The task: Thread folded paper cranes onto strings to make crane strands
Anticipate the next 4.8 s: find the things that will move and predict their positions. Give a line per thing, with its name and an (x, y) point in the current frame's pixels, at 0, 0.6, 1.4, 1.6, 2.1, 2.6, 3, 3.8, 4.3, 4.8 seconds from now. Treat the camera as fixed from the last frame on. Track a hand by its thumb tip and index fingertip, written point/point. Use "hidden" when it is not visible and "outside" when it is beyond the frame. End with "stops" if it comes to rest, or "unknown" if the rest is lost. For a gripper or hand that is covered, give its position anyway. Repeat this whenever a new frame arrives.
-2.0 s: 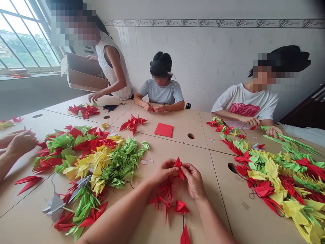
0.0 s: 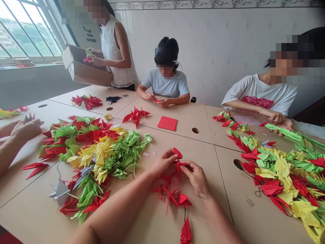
strand of red paper cranes: (174, 189) (177, 192) (179, 193) (179, 193) (180, 195) (181, 193) (182, 194) (184, 195) (184, 200) (179, 199)
left hand: (180, 155)/(180, 156) (181, 156)/(180, 158) (178, 157)/(181, 160) (178, 157)/(181, 159) (182, 157)/(182, 160) (179, 153)/(178, 155) (180, 157)/(178, 157) (180, 157)/(179, 157) (186, 173)/(184, 171) (178, 164)/(176, 164)
right hand: (180, 166)/(179, 163) (183, 163)/(181, 160) (186, 164)/(183, 162) (185, 163)/(182, 161) (184, 163)/(186, 157) (182, 165)/(186, 152) (184, 163)/(187, 158) (183, 166)/(182, 160) (183, 166)/(182, 167) (186, 176)/(180, 172)

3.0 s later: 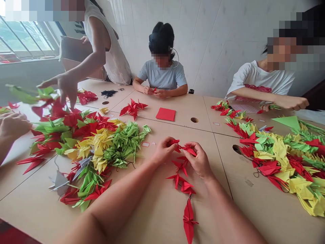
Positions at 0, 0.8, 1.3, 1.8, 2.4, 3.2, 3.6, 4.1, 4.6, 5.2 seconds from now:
left hand: (179, 144)/(177, 144) (179, 143)/(178, 144) (186, 157)/(184, 157) (177, 150)/(176, 151) (179, 153)/(177, 150) (179, 157)/(175, 153) (176, 151)/(173, 147) (183, 158)/(179, 156) (185, 164)/(183, 156) (177, 150)/(177, 151)
right hand: (184, 150)/(186, 145) (183, 152)/(182, 147) (183, 151)/(182, 153) (186, 161)/(180, 158) (187, 161)/(185, 159) (183, 163)/(184, 152) (186, 162)/(183, 164) (186, 160)/(184, 160) (185, 160)/(183, 163) (184, 166)/(181, 155)

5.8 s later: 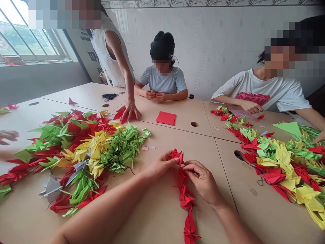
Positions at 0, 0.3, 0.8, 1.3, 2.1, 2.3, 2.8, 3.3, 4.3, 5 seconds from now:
strand of red paper cranes: (185, 188) (185, 189) (186, 188) (183, 181) (182, 182) (182, 182) (182, 185) (180, 184) (181, 187) (181, 181)
left hand: (180, 158)/(180, 158) (180, 160)/(182, 159) (180, 159)/(181, 159) (173, 151)/(173, 150) (175, 153)/(176, 153) (176, 153)/(176, 153) (182, 160)/(179, 160) (184, 162)/(182, 161) (182, 160)/(180, 158) (179, 157)/(177, 157)
right hand: (186, 169)/(182, 171) (186, 168)/(184, 167) (188, 165)/(189, 161) (190, 168)/(190, 160) (188, 166)/(187, 168) (192, 162)/(189, 163) (187, 166)/(185, 165) (187, 166)/(185, 164) (181, 172)/(182, 157) (189, 166)/(186, 165)

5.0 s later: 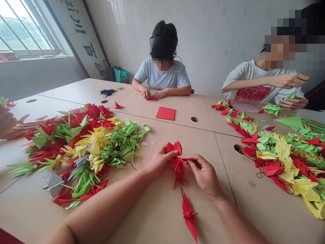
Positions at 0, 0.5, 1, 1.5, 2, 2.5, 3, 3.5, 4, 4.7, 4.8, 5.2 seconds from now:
strand of red paper cranes: (180, 175) (179, 172) (178, 174) (181, 173) (183, 173) (183, 172) (182, 174) (187, 166) stops
left hand: (179, 151)/(177, 151) (178, 150)/(175, 150) (182, 156)/(175, 155) (180, 154)/(177, 155) (186, 160)/(185, 157) (186, 161)/(182, 158) (185, 164)/(184, 153) (169, 153)/(175, 144) (151, 142)/(155, 144) (151, 141)/(154, 145) (151, 141)/(154, 143) (149, 151)/(151, 155)
right hand: (188, 160)/(186, 159) (185, 164)/(181, 156) (184, 171)/(175, 159) (185, 165)/(181, 162) (188, 159)/(188, 157) (185, 162)/(185, 154) (184, 163)/(179, 156) (190, 158)/(186, 156) (191, 159)/(189, 160) stops

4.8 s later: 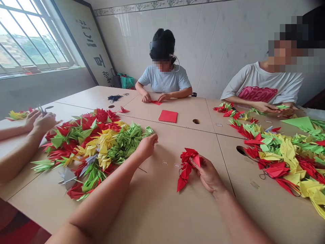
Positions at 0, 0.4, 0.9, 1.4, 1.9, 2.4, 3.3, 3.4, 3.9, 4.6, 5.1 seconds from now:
left hand: (154, 142)/(157, 144) (152, 152)/(153, 155) (154, 145)/(156, 146) (154, 143)/(157, 144) (153, 141)/(156, 141) (154, 138)/(154, 138) (176, 160)/(181, 159) (178, 158)/(179, 160) (177, 149)/(173, 151) (172, 142)/(174, 142) (168, 157)/(171, 159)
right hand: (191, 158)/(189, 161) (190, 158)/(188, 159) (190, 158)/(188, 160) (190, 159)/(188, 160) (190, 159)/(188, 161) (190, 158)/(189, 162) (191, 158)/(188, 158) (191, 158)/(188, 157) (192, 157)/(189, 156) (192, 157)/(189, 155) (195, 155)/(192, 154)

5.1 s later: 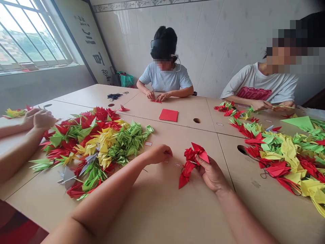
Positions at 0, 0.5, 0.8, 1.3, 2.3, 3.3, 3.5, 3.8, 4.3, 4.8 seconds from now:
left hand: (169, 156)/(172, 158) (172, 158)/(169, 158) (179, 163)/(174, 159) (183, 164)/(177, 161) (170, 156)/(170, 153) (177, 145)/(171, 156) (180, 147)/(174, 157) (195, 173)/(197, 176) (165, 158)/(177, 161) (188, 158)/(186, 158)
right hand: (196, 155)/(193, 153) (195, 155)/(191, 154) (196, 155)/(191, 151) (196, 154)/(191, 151) (194, 157)/(190, 155) (195, 156)/(190, 153) (195, 156)/(191, 154) (197, 155)/(193, 153) (195, 156)/(191, 155) (191, 158)/(188, 158)

